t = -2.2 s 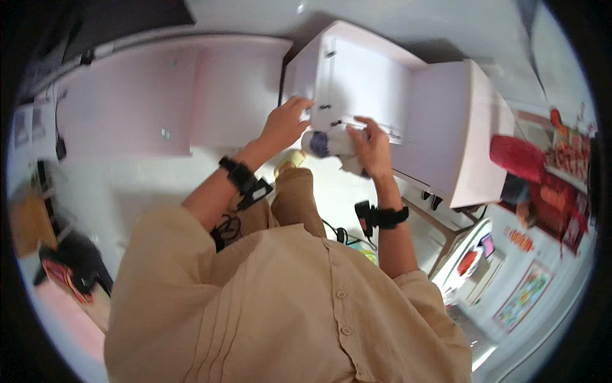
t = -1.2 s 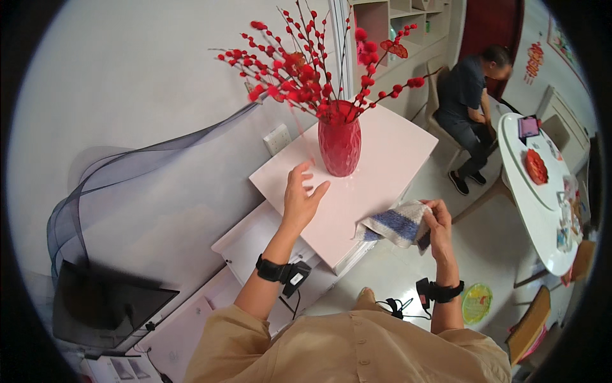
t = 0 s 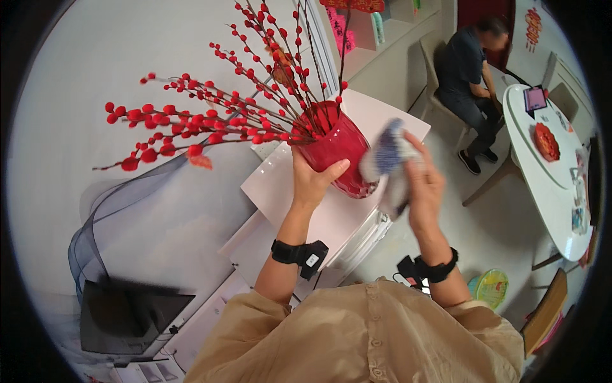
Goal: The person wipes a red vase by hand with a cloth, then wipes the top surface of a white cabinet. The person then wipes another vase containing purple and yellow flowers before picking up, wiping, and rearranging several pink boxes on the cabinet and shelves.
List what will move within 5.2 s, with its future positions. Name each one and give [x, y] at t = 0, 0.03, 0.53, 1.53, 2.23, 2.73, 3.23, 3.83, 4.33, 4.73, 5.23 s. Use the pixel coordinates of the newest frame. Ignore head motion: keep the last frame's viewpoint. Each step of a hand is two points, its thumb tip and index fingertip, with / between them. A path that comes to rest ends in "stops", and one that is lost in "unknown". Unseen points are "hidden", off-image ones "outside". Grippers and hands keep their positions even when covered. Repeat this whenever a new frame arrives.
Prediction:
red vase with berry branches: [337, 148] [337, 150] [303, 171] [349, 127] [312, 138] [286, 161] [297, 185] [288, 204] [286, 191] [276, 200] [303, 199]
white and blue striped cloth: [390, 161] [378, 161] [343, 168] [390, 171] [322, 132] [299, 154] [305, 183] [359, 218] [338, 196] [286, 181] [316, 199]
left hand: [345, 164]/[314, 127] [346, 169]/[316, 130] [321, 186]/[294, 146] [302, 172]/[287, 137] [298, 159]/[257, 153] [290, 185]/[243, 174] [290, 217]/[246, 190] [254, 241]/[228, 198] [253, 199]/[214, 202] [282, 205]/[239, 198] [301, 224]/[247, 199]
right hand: [406, 163]/[406, 140] [389, 164]/[390, 137] [345, 167]/[343, 148] [377, 153]/[352, 151] [333, 172]/[319, 123] [309, 178]/[292, 139] [297, 173]/[274, 151] [334, 196]/[311, 209] [330, 211]/[312, 183] [303, 206]/[276, 164] [305, 193]/[281, 168]

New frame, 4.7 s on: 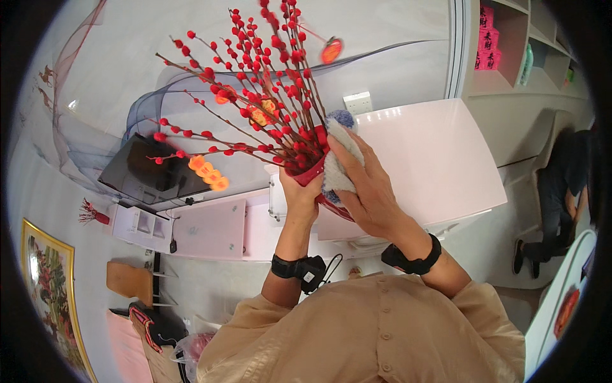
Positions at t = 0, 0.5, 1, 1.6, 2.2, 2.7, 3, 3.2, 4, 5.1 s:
red vase with berry branches: [314, 169] [329, 187] [325, 208] [321, 184] [299, 179] [266, 169] [264, 178] [270, 180] [289, 174] [291, 180]
white and blue striped cloth: [339, 156] [357, 187] [384, 248] [371, 201] [359, 201] [349, 208] [383, 197] [386, 202] [408, 198] [374, 169]
left hand: [327, 172]/[298, 140] [328, 199]/[303, 146] [275, 208]/[291, 141] [310, 175]/[289, 143] [298, 171]/[268, 140] [256, 162]/[232, 144] [266, 174]/[252, 161] [275, 177]/[265, 167] [307, 181]/[287, 168] [341, 208]/[340, 188]
right hand: [341, 185]/[339, 137] [352, 176]/[347, 140] [375, 213]/[355, 220] [355, 210]/[356, 171] [349, 165]/[339, 170] [351, 180]/[343, 185] [398, 175]/[388, 179] [403, 181]/[397, 184] [421, 185]/[420, 181] [387, 177]/[381, 169]

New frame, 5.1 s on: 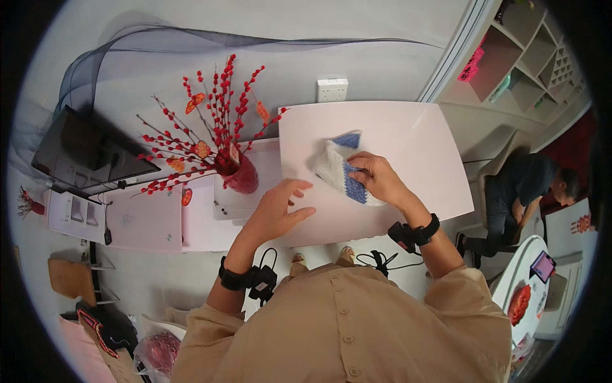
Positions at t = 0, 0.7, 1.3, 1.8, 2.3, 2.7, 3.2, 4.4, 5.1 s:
white and blue striped cloth: [342, 167] [357, 150] [363, 143] [336, 126] [328, 104] [350, 106] [369, 163] [397, 148] [306, 127]
left hand: [310, 213]/[307, 189] [325, 139]/[324, 128] [330, 146]/[336, 135] [330, 138]/[321, 118] [335, 114]/[323, 95] [347, 125]/[347, 118] [355, 187]/[352, 164] [386, 162]/[383, 140] [303, 141]/[287, 122]
right hand: [356, 177]/[351, 168] [372, 148]/[368, 138] [363, 109]/[359, 107] [355, 113]/[344, 103] [348, 97]/[337, 87] [378, 100]/[367, 94] [400, 143]/[386, 130] [394, 158]/[395, 134] [302, 142]/[294, 118]

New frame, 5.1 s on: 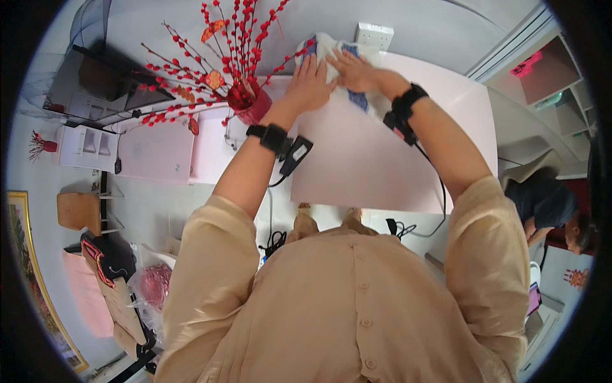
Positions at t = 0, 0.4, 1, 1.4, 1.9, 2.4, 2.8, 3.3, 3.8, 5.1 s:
white and blue striped cloth: [339, 70] [327, 136] [449, 175] [376, 154] [467, 179] [477, 141] [460, 93] [391, 82] [422, 95] [376, 165]
left hand: [333, 85]/[319, 61] [312, 175]/[309, 141] [422, 213]/[437, 183] [341, 210]/[341, 169] [437, 224]/[444, 182] [458, 173]/[459, 136] [450, 116]/[439, 81] [369, 102]/[351, 66] [416, 124]/[397, 86] [366, 215]/[365, 175]
right hand: [332, 85]/[327, 58] [325, 167]/[317, 135] [436, 205]/[447, 174] [355, 190]/[358, 154] [447, 206]/[458, 176] [463, 158]/[468, 132] [451, 104]/[449, 81] [376, 94]/[365, 68] [416, 113]/[406, 87] [377, 203]/[381, 175]

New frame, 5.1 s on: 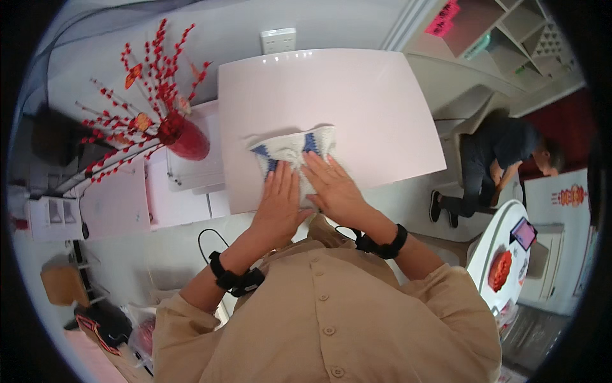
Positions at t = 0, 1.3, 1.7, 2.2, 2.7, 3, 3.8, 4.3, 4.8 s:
red vase with berry branches: [185, 138] [185, 138] [186, 141] [176, 139] [245, 87] [303, 87] [328, 91] [326, 82] [326, 82]
white and blue striped cloth: [295, 158] [276, 154] [276, 154] [281, 153] [354, 148] [400, 137] [398, 134] [400, 142] [396, 138]
left hand: [309, 211]/[295, 173] [180, 168]/[169, 161] [189, 148]/[179, 148] [177, 151]/[161, 148] [239, 106]/[221, 91] [302, 97]/[289, 78] [324, 110]/[324, 74] [294, 186]/[299, 168] [343, 223]/[352, 213]
right hand: [316, 195]/[311, 167] [294, 184]/[283, 154] [297, 179]/[289, 153] [298, 170]/[292, 151] [364, 161]/[362, 144] [402, 157]/[407, 140] [389, 154]/[397, 136] [392, 166]/[399, 146] [381, 157]/[391, 137]

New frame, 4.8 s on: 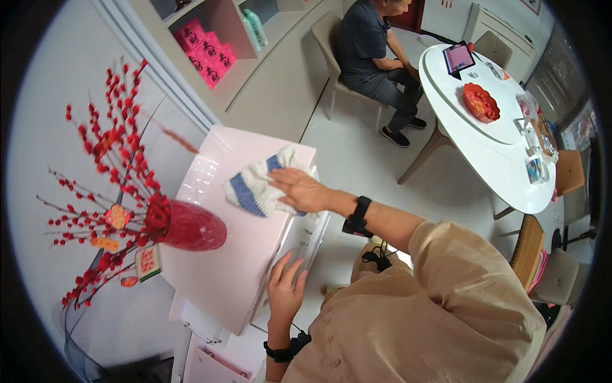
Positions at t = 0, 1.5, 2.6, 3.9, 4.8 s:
white and blue striped cloth: [266, 186] [294, 90] [278, 37] [241, 31] [220, 0]
left hand: [303, 272]/[300, 261] [296, 109]/[294, 112] [267, 42]/[263, 43] [235, 42]/[231, 42] [213, 20]/[199, 14]
right hand: [282, 200]/[271, 181] [315, 101]/[304, 98] [277, 46]/[267, 44] [242, 36]/[241, 39] [233, 2]/outside

